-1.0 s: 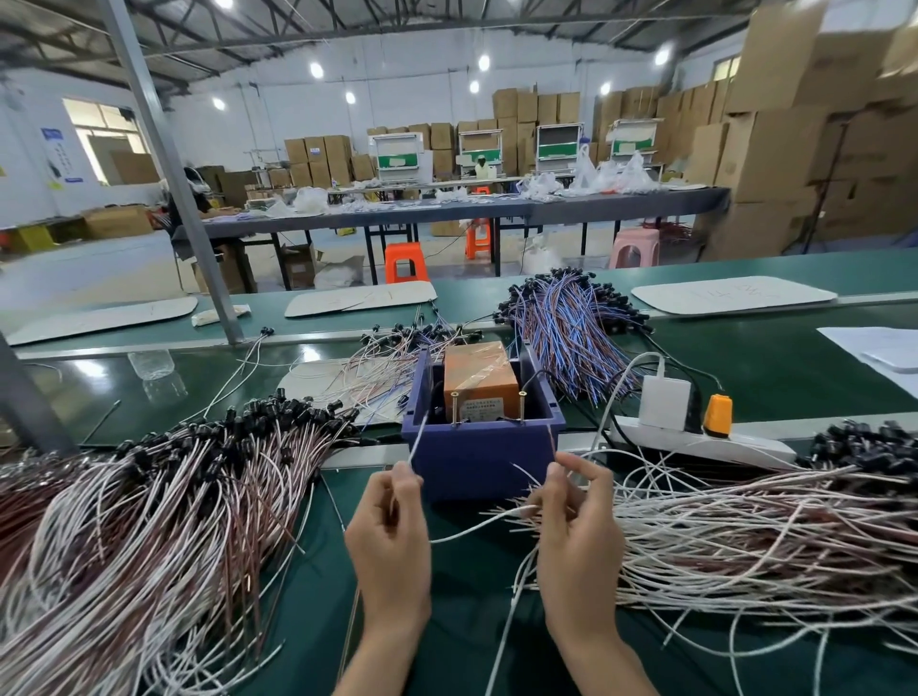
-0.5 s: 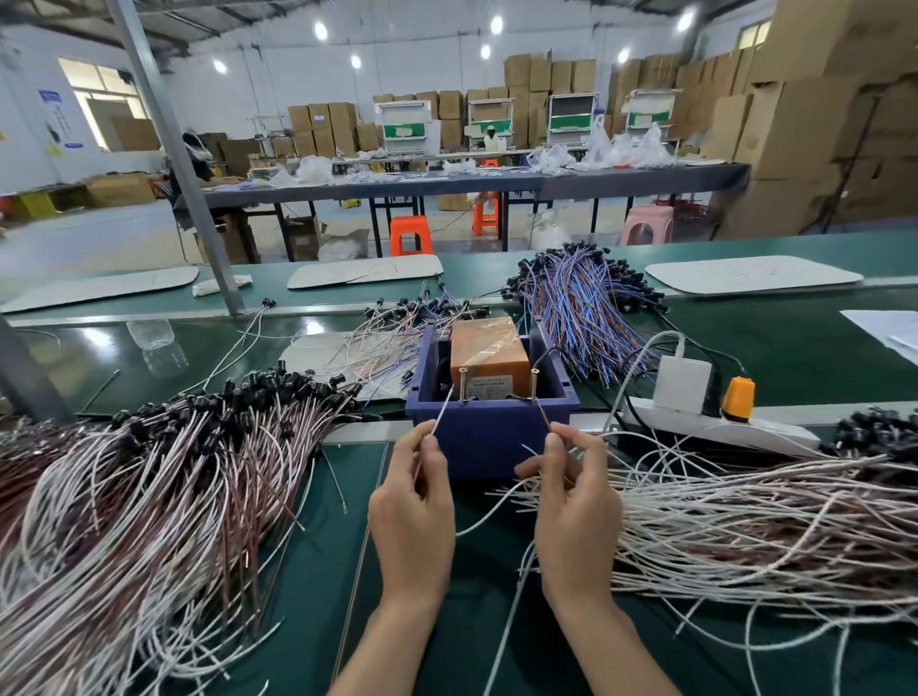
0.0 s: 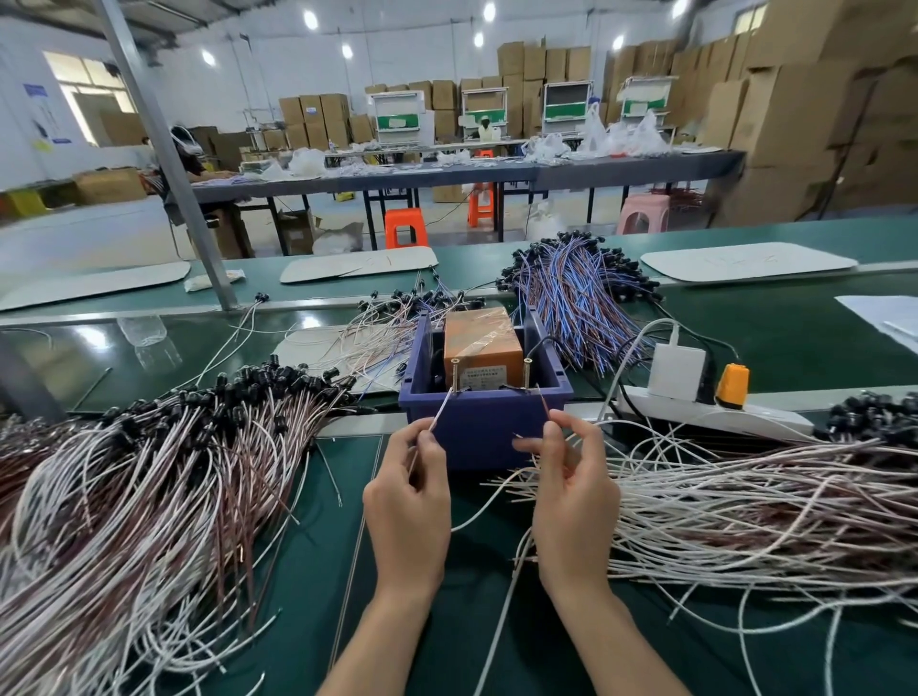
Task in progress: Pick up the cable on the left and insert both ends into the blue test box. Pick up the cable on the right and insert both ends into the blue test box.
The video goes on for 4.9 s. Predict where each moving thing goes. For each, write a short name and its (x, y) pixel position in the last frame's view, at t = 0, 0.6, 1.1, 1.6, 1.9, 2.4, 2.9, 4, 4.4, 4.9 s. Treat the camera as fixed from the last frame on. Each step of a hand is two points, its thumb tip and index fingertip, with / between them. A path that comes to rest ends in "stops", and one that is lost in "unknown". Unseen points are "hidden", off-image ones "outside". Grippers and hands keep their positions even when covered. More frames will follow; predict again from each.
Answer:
white and brown cable with black lamp socket: (482, 509) (482, 510) (481, 510) (479, 486) (524, 492) outside hidden hidden hidden hidden
white and brown cable with black lamp socket: hidden hidden hidden hidden hidden hidden hidden hidden (328, 347) (545, 510)
left hand: (427, 438)/(441, 428) (428, 436)/(443, 427) (426, 436)/(442, 426) (367, 446)/(337, 416) (433, 453)/(418, 417) (409, 449)/(397, 421) (400, 452)/(393, 429) (299, 433)/(305, 415) (333, 363)/(328, 368) (552, 512)/(543, 506)
right hand: (554, 429)/(548, 419) (543, 429)/(542, 414) (540, 429)/(538, 416) (545, 435)/(529, 427) (577, 428)/(544, 437) outside (631, 433)/(614, 399) (500, 486)/(475, 482) (509, 469)/(492, 452) (677, 416)/(638, 426)

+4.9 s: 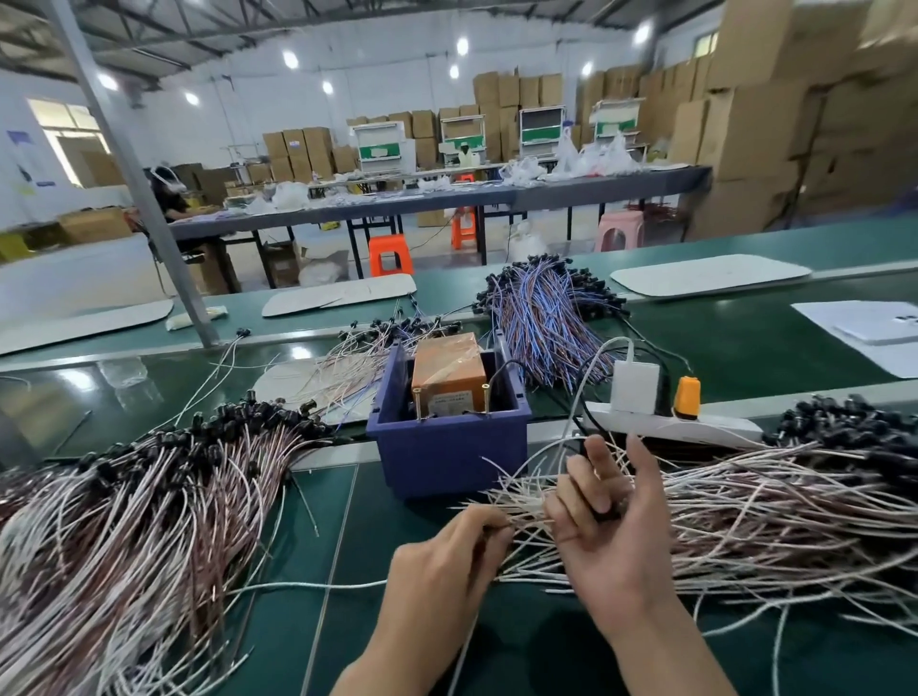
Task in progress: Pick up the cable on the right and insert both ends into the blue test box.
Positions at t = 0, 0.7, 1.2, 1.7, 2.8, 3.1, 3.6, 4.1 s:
white and brown cable with black lamp socket: (505, 528) (453, 495) (453, 498) (451, 451) (458, 575) stops
left hand: (512, 530)/(505, 524) (420, 493)/(420, 482) (471, 514)/(464, 494) (349, 464)/(352, 481) (378, 458)/(398, 465) (381, 456)/(403, 464) (387, 459)/(408, 468) (347, 473)/(324, 448)
right hand: (622, 432)/(585, 443) (561, 450)/(535, 457) (462, 497)/(444, 482) (507, 473)/(492, 469) (505, 424)/(503, 439) (497, 425)/(495, 441) (497, 425)/(497, 441) (507, 437)/(503, 436)

